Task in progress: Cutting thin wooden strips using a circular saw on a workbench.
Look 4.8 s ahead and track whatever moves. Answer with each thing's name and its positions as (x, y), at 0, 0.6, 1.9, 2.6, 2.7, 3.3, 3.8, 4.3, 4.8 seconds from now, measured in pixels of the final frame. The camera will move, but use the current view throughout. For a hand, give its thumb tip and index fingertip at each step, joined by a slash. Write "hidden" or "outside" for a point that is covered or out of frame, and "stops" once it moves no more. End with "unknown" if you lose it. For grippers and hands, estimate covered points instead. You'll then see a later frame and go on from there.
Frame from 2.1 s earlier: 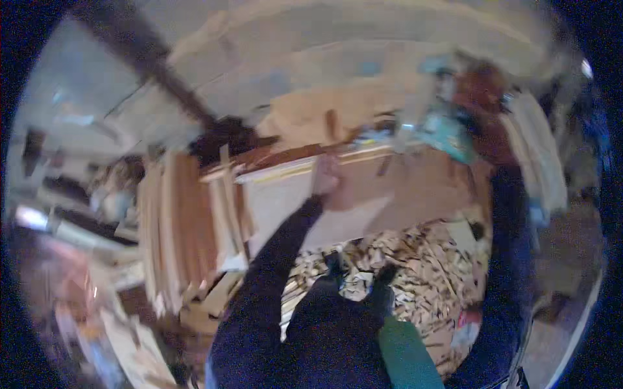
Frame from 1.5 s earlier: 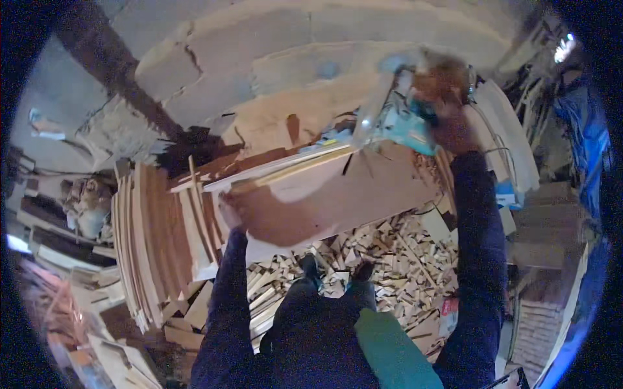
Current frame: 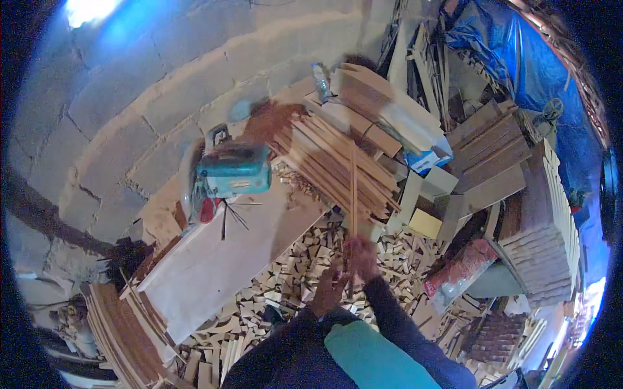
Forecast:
pair of thin wooden strips: (353, 212) (330, 147) hidden hidden hidden hidden hidden hidden hidden
thin wooden strip: (144, 309) (144, 309) (144, 313) (195, 292) (197, 292) (190, 292) (188, 286) (185, 298) (186, 294)
left hand: (345, 278)/(339, 267) (293, 334)/(286, 328) (177, 340)/(173, 339) (188, 347)/(178, 343) (159, 364)/(149, 364) (131, 375)/(130, 377) (130, 372)/(130, 375) (128, 377)/(132, 379) (141, 384)/(136, 383)
right hand: (353, 240)/(348, 239) (347, 161)/(352, 158) (178, 321)/(178, 317) (204, 300)/(204, 302) (206, 299)/(205, 300) (213, 307)/(214, 308) (216, 304)/(216, 307) (204, 313)/(202, 316) (206, 305)/(205, 310)

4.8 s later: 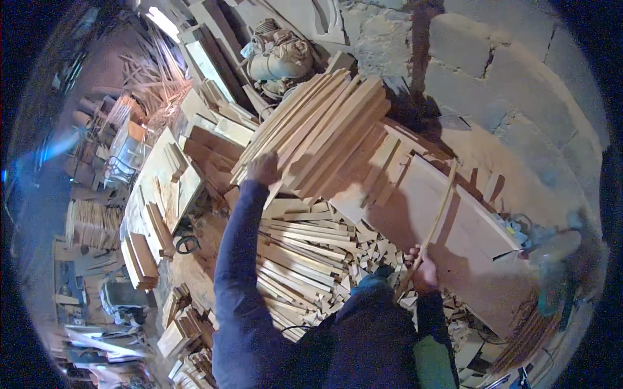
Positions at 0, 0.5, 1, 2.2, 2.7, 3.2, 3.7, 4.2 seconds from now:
thin wooden strip: (433, 226) (428, 229) (429, 225) (430, 225) (430, 225) (429, 225) (425, 227) (416, 224)
thin wooden strip: hidden hidden hidden (297, 141) (304, 139) (324, 134) (343, 177) (406, 218)
left hand: (277, 167)/(273, 159) (282, 187)/(277, 177) (274, 182)/(269, 173) (268, 191)/(256, 181) (268, 192)/(271, 197) (276, 207)/(280, 211) (300, 224)/(305, 227) (355, 262)/(354, 262)
right hand: (424, 250)/(417, 247) (417, 248)/(411, 247) (418, 245)/(407, 244) (421, 242)/(411, 242) (421, 242)/(410, 243) (419, 243)/(408, 243) (416, 243)/(407, 242) (405, 239)/(394, 234)

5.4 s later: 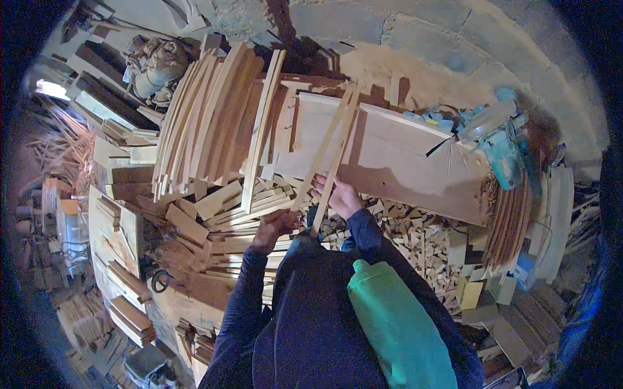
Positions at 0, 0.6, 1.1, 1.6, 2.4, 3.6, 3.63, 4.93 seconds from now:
thin wooden strip: (337, 160) (333, 163) (333, 159) (359, 152) (368, 122) (351, 159) (351, 158) (358, 139)
thin wooden strip: (323, 148) (325, 154) (327, 156) (349, 160) (344, 148) (339, 151) (339, 150) (354, 137)
left hand: (292, 216)/(296, 214) (295, 217)/(298, 213) (299, 222)/(306, 219) (300, 222)/(308, 216) (305, 222)/(314, 217) (312, 219)/(318, 218) (312, 219)/(318, 218) (335, 174)/(338, 166)
right hand: (335, 175)/(320, 173) (332, 173)/(319, 173) (322, 173)/(320, 172) (352, 176)/(344, 174) (366, 172)/(349, 167) (341, 179)/(340, 180) (341, 179)/(340, 180) (359, 175)/(362, 165)

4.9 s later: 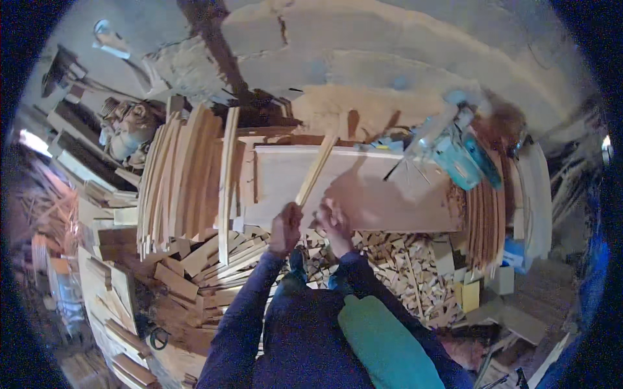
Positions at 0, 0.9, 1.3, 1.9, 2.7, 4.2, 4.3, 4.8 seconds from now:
thin wooden strip: (312, 181) (356, 223) (354, 229) (336, 216) (342, 184) (333, 157) stops
thin wooden strip: (309, 179) (355, 220) (353, 226) (336, 212) (343, 182) (333, 154) stops
left hand: (297, 217)/(299, 209) (311, 252)/(309, 245) (312, 246)/(313, 240) (338, 213)/(338, 202) (334, 189)/(339, 179) (268, 170)/(250, 160) (264, 164)/(251, 155) (257, 150)/(269, 149)
right hand: (320, 213)/(322, 203) (369, 218)/(379, 208) (381, 225)/(392, 217) (409, 215)/(408, 210) (397, 194)/(398, 192) (390, 173)/(398, 169) (390, 170)/(400, 165) (390, 169)/(403, 163)

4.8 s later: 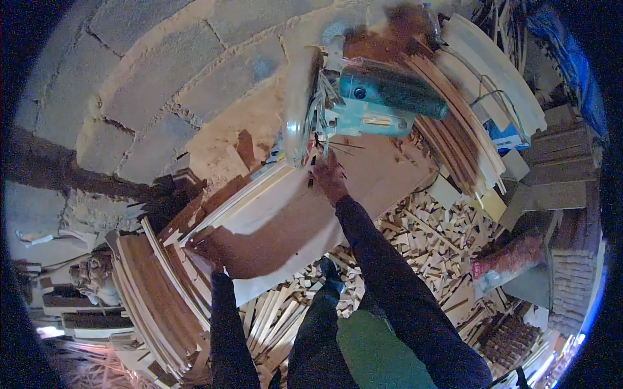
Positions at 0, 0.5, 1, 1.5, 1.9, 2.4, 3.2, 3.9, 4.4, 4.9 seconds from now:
left hand: (186, 242)/(194, 232) (263, 203)/(239, 183) (267, 190)/(250, 172) (273, 186)/(262, 165) (277, 181)/(264, 165) (286, 176)/(268, 162) (286, 174)/(267, 154) (281, 178)/(271, 160) stops
right hand: (313, 165)/(323, 147) (317, 168)/(321, 154) (316, 170)/(313, 158) (321, 169)/(318, 159) (382, 217)/(384, 208) (386, 264)/(389, 258) (425, 224)/(424, 212) (361, 72)/(355, 47) (351, 90)/(347, 69) (349, 94)/(348, 67)

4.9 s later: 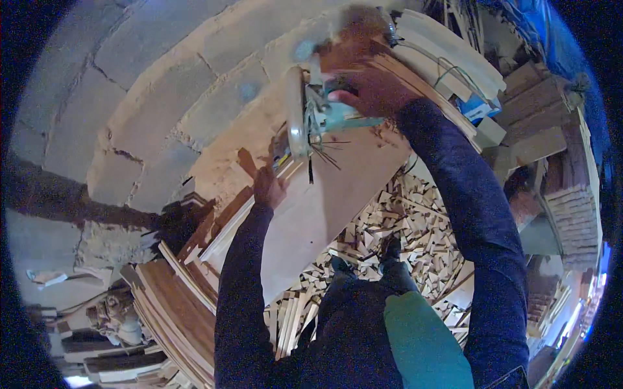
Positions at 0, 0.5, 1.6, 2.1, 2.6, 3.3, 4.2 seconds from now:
teal circular miter saw: (339, 105) (338, 119) (338, 106) (336, 98) stops
thin wooden strip: (255, 202) (255, 203) (254, 204) (250, 206) (262, 204) (277, 195) (352, 184)
thin wooden strip: (253, 199) (253, 201) (252, 201) (247, 204) (260, 202) (275, 192) (350, 184)
left hand: (283, 182)/(272, 166) (285, 181)/(273, 167) (286, 182)/(272, 170) (273, 195)/(260, 181) (226, 263)/(218, 261) (248, 243)/(240, 232) (367, 238)/(360, 239)
right hand: (331, 96)/(327, 77) (334, 128)/(337, 101) (356, 101)/(337, 83) (364, 88)/(343, 73) (355, 85)/(341, 67) (355, 83)/(340, 68) (406, 200)/(403, 197)

